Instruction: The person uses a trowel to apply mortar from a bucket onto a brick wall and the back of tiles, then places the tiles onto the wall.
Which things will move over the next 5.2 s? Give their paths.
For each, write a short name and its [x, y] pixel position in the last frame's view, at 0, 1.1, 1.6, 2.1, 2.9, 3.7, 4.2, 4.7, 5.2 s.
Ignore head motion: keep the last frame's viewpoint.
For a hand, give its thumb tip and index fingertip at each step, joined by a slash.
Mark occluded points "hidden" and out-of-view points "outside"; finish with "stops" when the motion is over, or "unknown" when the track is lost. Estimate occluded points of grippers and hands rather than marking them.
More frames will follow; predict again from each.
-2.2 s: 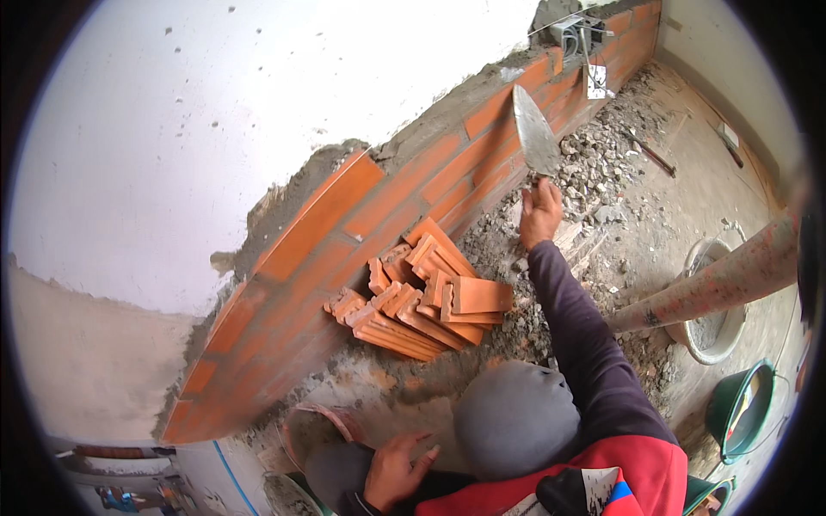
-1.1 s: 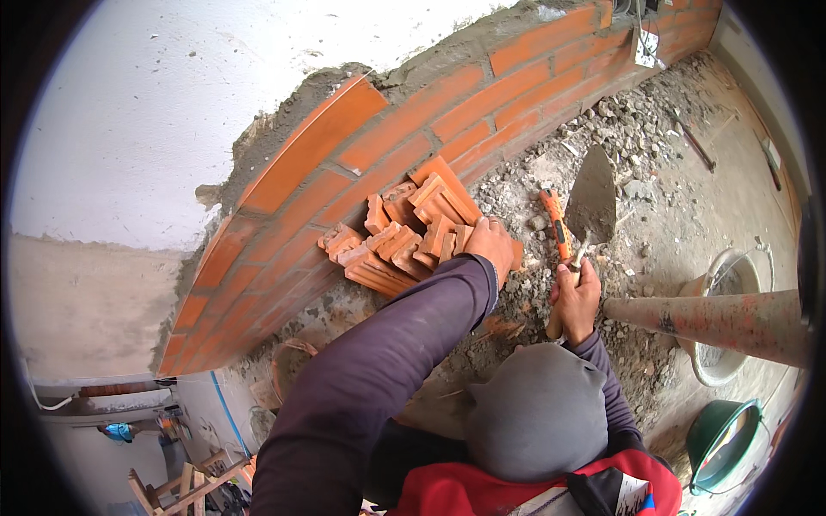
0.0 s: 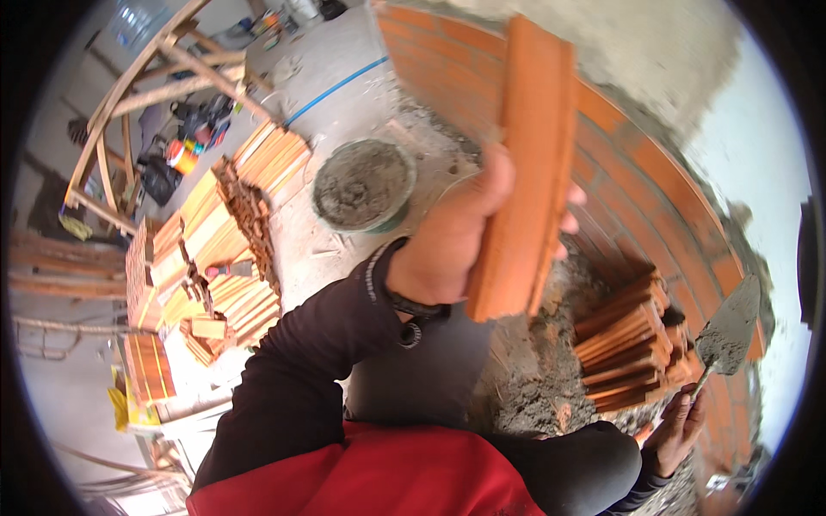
pointed metal trowel with wooden handle: [723, 342] [376, 163] [397, 159] [375, 152] [391, 174] [380, 196] [380, 169] [373, 176] [370, 179]
rectangular terracotta tile: [527, 168] [312, 282] [318, 286] [319, 284] [322, 281] [312, 268] [314, 207] [346, 186] [347, 189]
left hand: [476, 141]/[551, 158] [301, 289]/[325, 276] [307, 294]/[331, 281] [307, 293]/[332, 280] [310, 288]/[336, 275] [297, 277]/[322, 260] [300, 220]/[321, 199] [330, 193]/[352, 172] [328, 192]/[355, 173]
right hand: [686, 393]/[684, 385] [395, 148]/[401, 146] [411, 142]/[424, 135] [392, 145]/[399, 137] [408, 159]/[418, 155] [397, 184]/[412, 179] [405, 189]/[408, 193] [390, 226]/[380, 192] [386, 225]/[376, 190]

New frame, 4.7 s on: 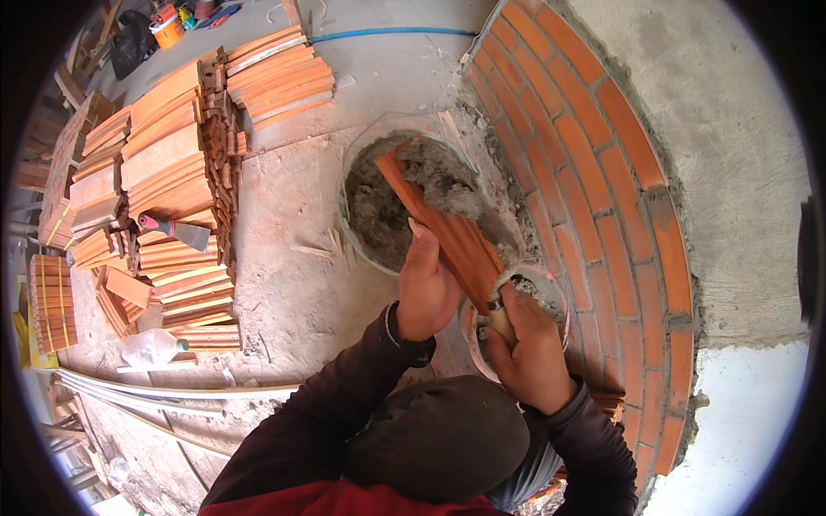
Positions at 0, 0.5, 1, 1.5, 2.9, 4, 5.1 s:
pointed metal trowel with wooden handle: [497, 252] [494, 256] [497, 251] [505, 244] [527, 231] [464, 205] [431, 214]
rectangular terracotta tile: [445, 235] [444, 238] [440, 236] [396, 262] [381, 279] [310, 282] [318, 299]
left hand: [413, 228]/[455, 214] [409, 224]/[458, 218] [396, 222]/[447, 208] [359, 220]/[417, 230] [339, 244]/[395, 250] [266, 269]/[310, 250] [279, 286]/[321, 274]
right hand: [495, 332]/[503, 285] [495, 331]/[501, 282] [498, 334]/[506, 288] [545, 307]/[553, 297] [556, 304]/[561, 302] [509, 255]/[506, 236] [481, 238]/[479, 235]

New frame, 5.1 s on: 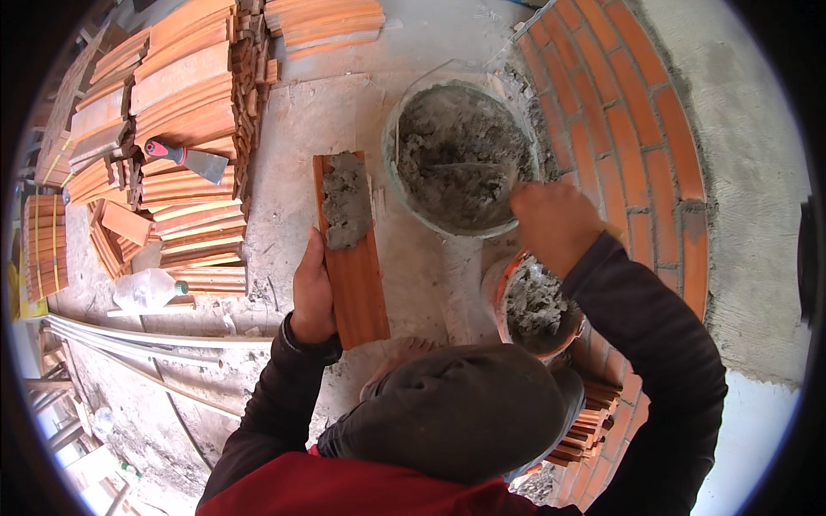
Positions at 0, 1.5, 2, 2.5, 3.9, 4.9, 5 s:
pointed metal trowel with wooden handle: [488, 175] [480, 210] [487, 206] [532, 215] [561, 239] [618, 278] [610, 286]
rectangular terracotta tile: [351, 248] [358, 246] [363, 216] [421, 159] [463, 147] [489, 164] [493, 172]
left hand: [309, 229]/[357, 220] [322, 230]/[367, 219] [326, 205]/[364, 188] [377, 143]/[417, 128] [425, 133]/[470, 113] [447, 124]/[491, 118] [453, 126]/[497, 124]
right hand: [537, 210]/[534, 207] [500, 217]/[513, 237] [514, 228]/[516, 250] [562, 248]/[558, 268] [550, 343]/[566, 304] [584, 372]/[598, 346] [584, 352]/[600, 329]

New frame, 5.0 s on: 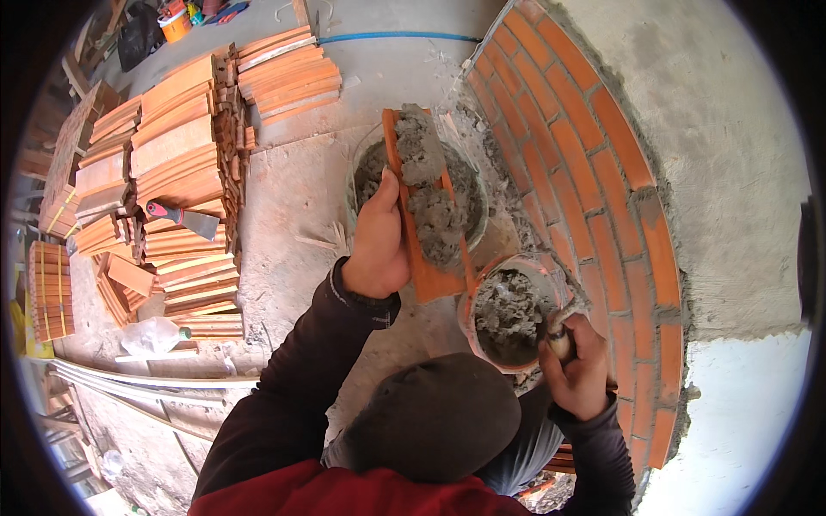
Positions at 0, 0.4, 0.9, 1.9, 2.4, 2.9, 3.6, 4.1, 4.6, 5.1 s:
pointed metal trowel with wooden handle: [558, 284] [523, 274] [539, 263] [520, 283] [553, 272] [492, 174] [468, 217] [488, 232] [486, 254] [483, 288]
rectangular terracotta tile: [429, 204] [426, 225] [431, 235] [415, 218] [377, 217] [316, 255] [330, 244] [393, 198] [436, 202] [433, 214]
left hand: [388, 172]/[428, 163] [386, 169]/[442, 163] [390, 174]/[419, 170] [365, 169]/[419, 164] [322, 177]/[372, 169] [269, 239]/[304, 225] [284, 229]/[328, 212] [353, 165]/[402, 159] [403, 155]/[451, 153] [405, 172]/[460, 170]
right hand: [545, 349]/[554, 325] [525, 322]/[531, 301] [546, 313]/[551, 295] [562, 346]/[555, 318] [554, 325]/[552, 306] [520, 196]/[531, 193] [498, 221]/[504, 239] [490, 310]/[491, 302] [457, 311]/[467, 303] [477, 319]/[482, 307]

